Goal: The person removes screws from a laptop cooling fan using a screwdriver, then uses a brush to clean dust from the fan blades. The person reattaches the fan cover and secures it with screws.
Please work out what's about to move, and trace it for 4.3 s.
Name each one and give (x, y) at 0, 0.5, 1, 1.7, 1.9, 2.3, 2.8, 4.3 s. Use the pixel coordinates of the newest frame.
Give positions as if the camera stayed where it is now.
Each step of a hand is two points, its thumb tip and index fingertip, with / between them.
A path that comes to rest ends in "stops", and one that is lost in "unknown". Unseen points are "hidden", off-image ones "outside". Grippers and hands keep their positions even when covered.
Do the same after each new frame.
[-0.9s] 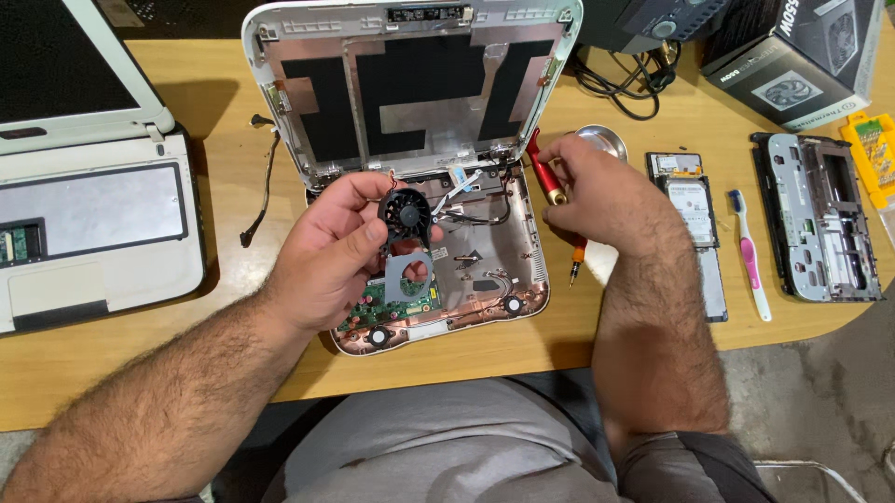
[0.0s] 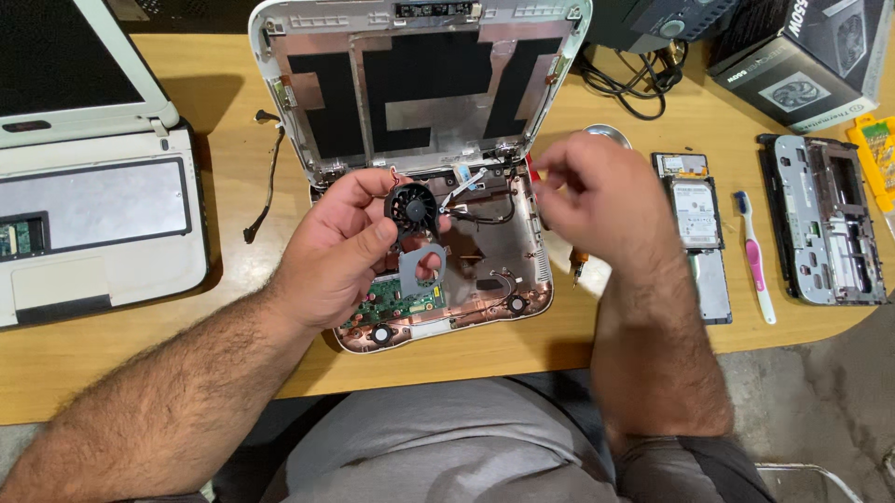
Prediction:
black laptop cooling fan: (413, 211) (414, 211) (413, 211) (414, 214) (419, 213) (429, 231) (434, 237) (436, 242)
silver metal fan cover: (421, 270) (429, 259) (431, 250) (441, 242) (443, 236) (440, 244) stops
left hand: (394, 228)/(407, 190) (397, 238)/(406, 190) (403, 239)/(406, 195) (413, 246)/(410, 185) (414, 240)/(421, 192) (420, 250)/(435, 216) (421, 264)/(424, 231) (425, 249)/(416, 247)
right hand: (540, 187)/(537, 172) (426, 322)/(444, 207) (422, 288)/(449, 184) (434, 271)/(462, 183) (431, 267)/(458, 196) (437, 260)/(446, 227) (443, 271)/(452, 238) (457, 240)/(455, 232)

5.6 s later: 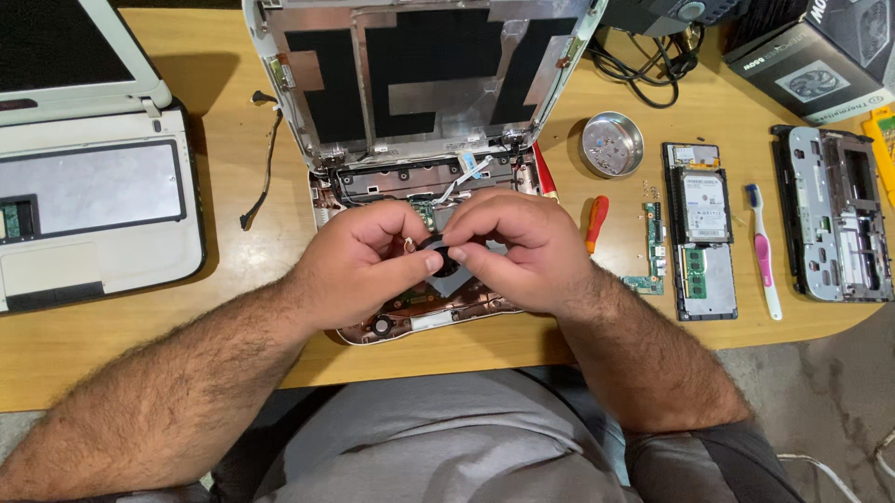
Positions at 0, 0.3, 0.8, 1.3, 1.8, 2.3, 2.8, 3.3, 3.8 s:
black laptop cooling fan: (445, 257) (446, 259) (437, 235) (430, 230) (441, 230) (450, 241) (444, 241) stops
silver metal fan cover: (449, 268) (450, 270) (443, 243) (435, 240) (447, 241) (453, 251) (445, 252) stops
red and orange screwdriver: (594, 226) (594, 226) (591, 233) (611, 210) (532, 226) (515, 245) (488, 261) (483, 264) (478, 270)
left hand: (432, 256)/(428, 251) (429, 264)/(429, 253) (432, 238)/(423, 226) (426, 235)/(434, 200) (434, 232)/(449, 202) (447, 266)/(467, 214) (445, 263)/(459, 217) stops
right hand: (449, 243)/(449, 246) (451, 244)/(448, 234) (601, 207)/(619, 180) (615, 208)/(614, 177) (556, 231)/(590, 168) (533, 256)/(557, 199) (498, 273)/(517, 228) (494, 276)/(510, 236) (483, 285)/(502, 252)

